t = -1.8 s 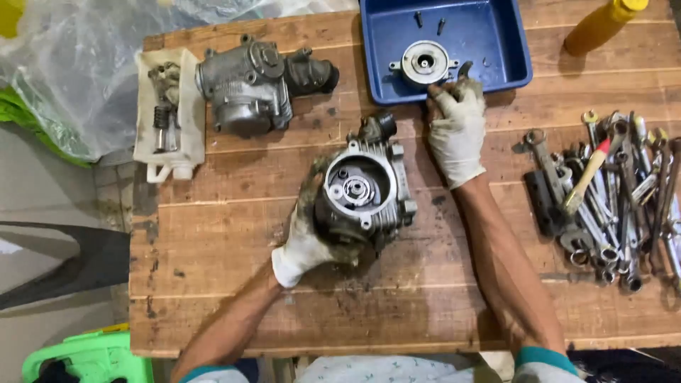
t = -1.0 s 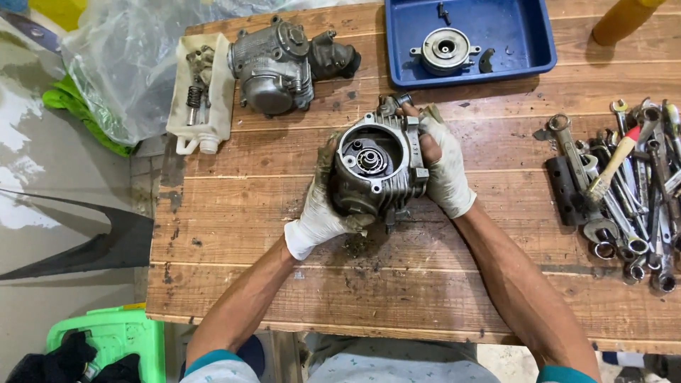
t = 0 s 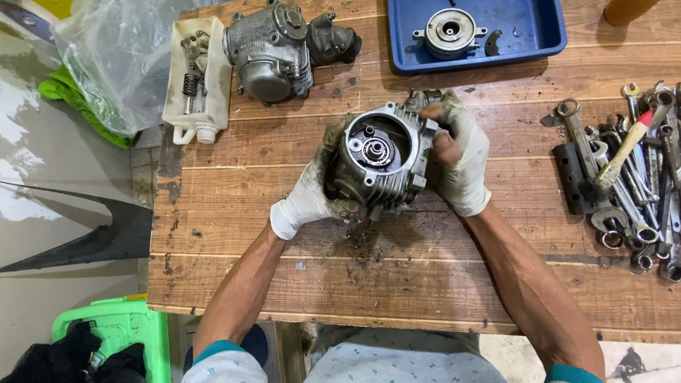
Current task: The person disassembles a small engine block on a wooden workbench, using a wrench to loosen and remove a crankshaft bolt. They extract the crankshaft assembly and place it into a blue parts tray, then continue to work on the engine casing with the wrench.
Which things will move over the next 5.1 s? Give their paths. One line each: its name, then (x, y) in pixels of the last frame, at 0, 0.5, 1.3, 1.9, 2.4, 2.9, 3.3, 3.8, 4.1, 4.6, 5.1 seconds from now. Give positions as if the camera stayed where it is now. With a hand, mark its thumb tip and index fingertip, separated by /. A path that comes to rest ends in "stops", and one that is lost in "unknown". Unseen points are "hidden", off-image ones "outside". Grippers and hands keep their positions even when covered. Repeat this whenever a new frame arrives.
grey engine cylinder head with open round bore: (381, 157) (387, 161) (388, 160) (389, 159) (386, 171) (380, 178) (385, 177) (395, 181) (396, 182) (400, 188) (406, 189)
left hand: (348, 211)/(339, 119) (341, 172)/(339, 128) (342, 155)/(343, 136) (337, 150)/(349, 127) (360, 197)/(347, 128) (345, 209)/(336, 132) (361, 234)/(351, 151) (378, 237)/(368, 160) (380, 243)/(371, 163) (383, 240)/(372, 170) (390, 243)/(377, 173)
right hand: (430, 124)/(418, 112) (476, 169)/(445, 172) (488, 124)/(447, 158) (432, 114)/(419, 143) (428, 147)/(419, 143) (424, 165)/(420, 139) (457, 168)/(426, 125) (453, 176)/(432, 130) (449, 165)/(431, 130) (478, 176)/(457, 137) (498, 135)/(481, 123)

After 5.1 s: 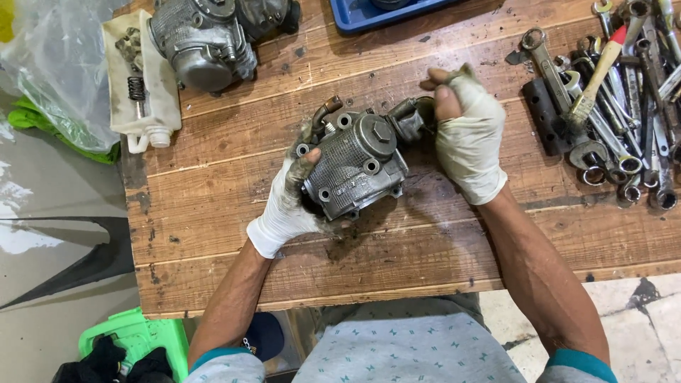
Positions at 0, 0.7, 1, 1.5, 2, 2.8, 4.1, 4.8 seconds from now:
grey engine cylinder head with open round bore: (356, 163) (349, 157) (354, 147) (356, 140) (356, 148) (357, 159) (360, 161) (352, 149)
wooden brush with red tip: (598, 74) (598, 74) (598, 74) (598, 74) (598, 74) (589, 60) (620, 84) (612, 95)
pile of steel wrenches: (617, 106) (617, 106) (617, 106) (617, 106) (617, 106) (629, 104) (632, 106) (620, 102)
left hand: (351, 221)/(316, 152) (344, 216)/(310, 136) (340, 200)/(299, 117) (339, 192)/(303, 118) (339, 203)/(302, 125) (342, 214)/(308, 142) (346, 215)/(313, 143) (340, 202)/(304, 124)
right hand: (445, 86)/(427, 75) (451, 179)/(446, 162) (534, 204)/(538, 193) (677, 186)/(680, 163) outside (536, 126)/(598, 83) (607, 135)/(639, 109) (518, 159)/(533, 153)

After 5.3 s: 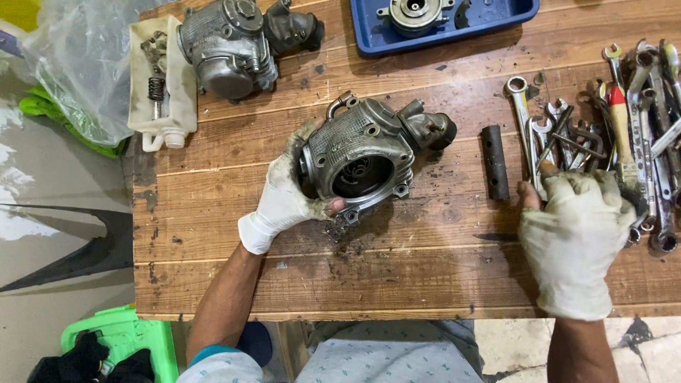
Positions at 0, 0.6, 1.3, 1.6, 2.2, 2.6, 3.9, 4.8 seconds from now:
grey engine cylinder head with open round bore: (360, 156) (358, 160) (363, 168) (364, 168) (365, 170) (365, 169) (365, 168) (375, 175)
pile of steel wrenches: (611, 144) (584, 151) (584, 151) (584, 151) (584, 151) (584, 151) (584, 151) (662, 153)
left hand: (344, 203)/(317, 121) (349, 222)/(319, 136) (345, 227)/(319, 141) (348, 235)/(323, 147) (352, 228)/(323, 146) (349, 226)/(322, 145) (353, 228)/(322, 148) (354, 224)/(320, 162)
right hand: (519, 188)/(540, 177) (363, 200)/(375, 205) (360, 203)/(377, 215) (369, 212)/(383, 216) (361, 195)/(374, 213) (356, 198)/(375, 215) (367, 197)/(374, 211) (606, 222)/(606, 215)

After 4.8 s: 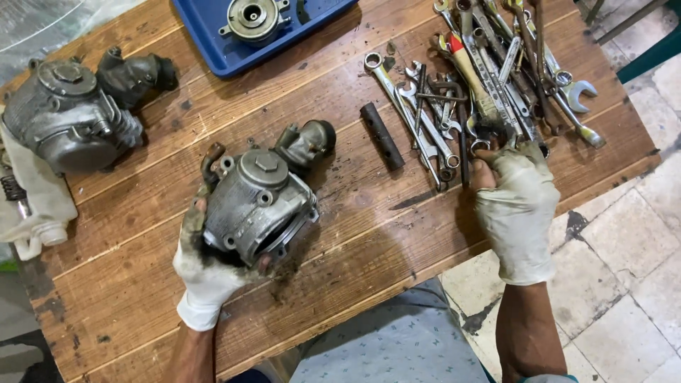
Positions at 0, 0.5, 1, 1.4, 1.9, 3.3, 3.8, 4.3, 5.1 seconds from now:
grey engine cylinder head with open round bore: (261, 199) (243, 205) (244, 207) (242, 210) (242, 207) (252, 206) stops
long dark metal bolt: (419, 101) (419, 101) (419, 101) (425, 74) hidden (301, 253) (298, 252) (297, 256) (320, 268)
pile of steel wrenches: (484, 90) (475, 85) (453, 94) (437, 104) (406, 131) stops
thin steel hex key: (413, 136) (398, 128) (383, 120) (371, 150) stops
left hand: (267, 251)/(198, 208) (227, 262)/(194, 218) (254, 263)/(174, 223) (251, 265)/(171, 227) (253, 262)/(174, 224) (265, 265)/(184, 232) (270, 280)/(161, 266) (163, 274)/(159, 266) (296, 253)/(298, 238)
right hand: (477, 161)/(476, 155) (426, 120)/(440, 132) (432, 112)/(442, 110) (430, 110)/(441, 124) (445, 120)/(450, 90) (323, 261)/(318, 250) (316, 265)/(334, 270) (316, 268)/(320, 282) (334, 284)/(349, 262)

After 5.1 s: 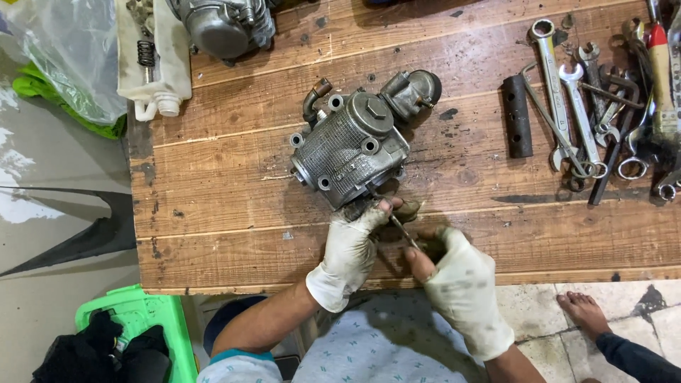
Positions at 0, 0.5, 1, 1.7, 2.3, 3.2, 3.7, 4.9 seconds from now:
left hand: (386, 203)/(389, 191) (385, 207)/(398, 206) (384, 205)/(397, 205) (389, 211)/(392, 200) (393, 213)/(395, 204) (392, 214)/(391, 201) (392, 214)/(385, 189) (392, 214)/(391, 198)
right hand: (409, 250)/(428, 236) (432, 250)/(433, 272) (433, 247)/(435, 255) (418, 252)/(430, 260) (420, 250)/(435, 244) (409, 251)/(430, 271) (403, 257)/(430, 253) (426, 252)/(428, 270)

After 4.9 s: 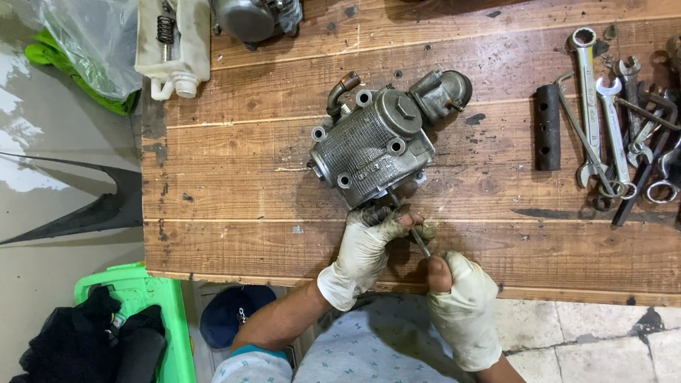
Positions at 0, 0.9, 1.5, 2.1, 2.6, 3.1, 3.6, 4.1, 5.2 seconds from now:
left hand: (412, 217)/(411, 200) (414, 218)/(411, 201) (413, 218)/(410, 195) (411, 219)/(409, 204) (411, 221)/(416, 224) stops
right hand: (442, 259)/(441, 278) (438, 260)/(444, 260) (432, 258)/(436, 260) (442, 259)/(443, 256) (431, 260)/(437, 252) (430, 257)/(435, 245) (422, 262)/(434, 251) (419, 268)/(432, 255) (430, 256)/(433, 253)

